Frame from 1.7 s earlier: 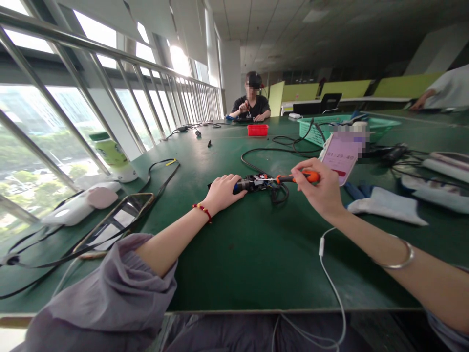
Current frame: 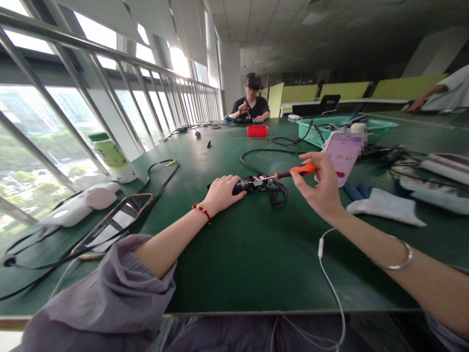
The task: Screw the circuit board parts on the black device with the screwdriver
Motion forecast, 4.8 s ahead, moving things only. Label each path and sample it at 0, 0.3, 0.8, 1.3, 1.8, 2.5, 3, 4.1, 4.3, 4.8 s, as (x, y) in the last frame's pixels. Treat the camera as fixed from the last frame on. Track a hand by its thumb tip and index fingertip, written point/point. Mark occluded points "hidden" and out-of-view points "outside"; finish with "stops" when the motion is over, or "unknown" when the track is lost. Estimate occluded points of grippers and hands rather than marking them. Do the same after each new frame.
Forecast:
orange and black screwdriver: (292, 172) (292, 172) (292, 179) (293, 180) (291, 169) (256, 239) (301, 179) (298, 173) (297, 168) (297, 169)
right hand: (293, 174)/(299, 163) (293, 174)/(299, 163) (291, 173)/(295, 170) (290, 173)/(294, 171) (295, 171)/(300, 160) (261, 251)/(253, 247) (299, 173)/(305, 176) (309, 160)/(308, 165) (306, 162)/(313, 156) (303, 165)/(310, 161)

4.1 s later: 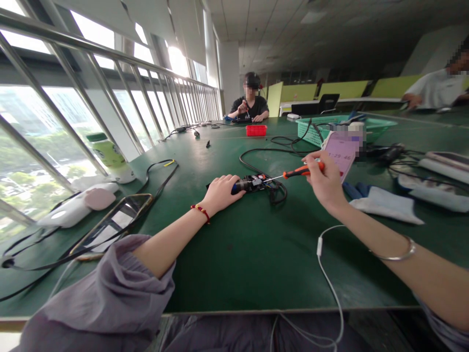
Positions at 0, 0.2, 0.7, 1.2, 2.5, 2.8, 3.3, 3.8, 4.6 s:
orange and black screwdriver: (296, 172) (295, 167) (295, 168) (297, 174) (296, 174) (293, 182) (266, 225) (270, 209) (275, 194)
black corded device with circuit board: (243, 185) (242, 185) (242, 185) (242, 185) (242, 185) (242, 185) (235, 183) (153, 171) (159, 165)
left hand: (244, 192)/(240, 183) (244, 192)/(240, 183) (244, 192)/(240, 183) (244, 192)/(240, 183) (245, 191)/(239, 183) (244, 191)/(240, 181) (238, 188)/(231, 182) (166, 176)/(151, 166) (165, 167)/(163, 155)
right hand: (307, 158)/(305, 164) (303, 160)/(311, 155) (301, 164)/(308, 159) (299, 161)/(302, 163) (299, 161)/(300, 165) (286, 183)/(279, 190) (262, 238)/(257, 233) (268, 217)/(262, 216) (270, 201)/(266, 198)

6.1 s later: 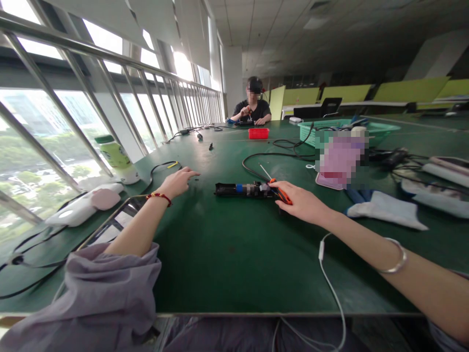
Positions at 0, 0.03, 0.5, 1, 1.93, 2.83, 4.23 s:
left hand: (185, 185)/(199, 178) (184, 185)/(199, 179) (182, 183)/(185, 184) (181, 179)/(187, 177) (178, 194)/(189, 195) (205, 184)/(207, 184) (262, 189)/(266, 188)

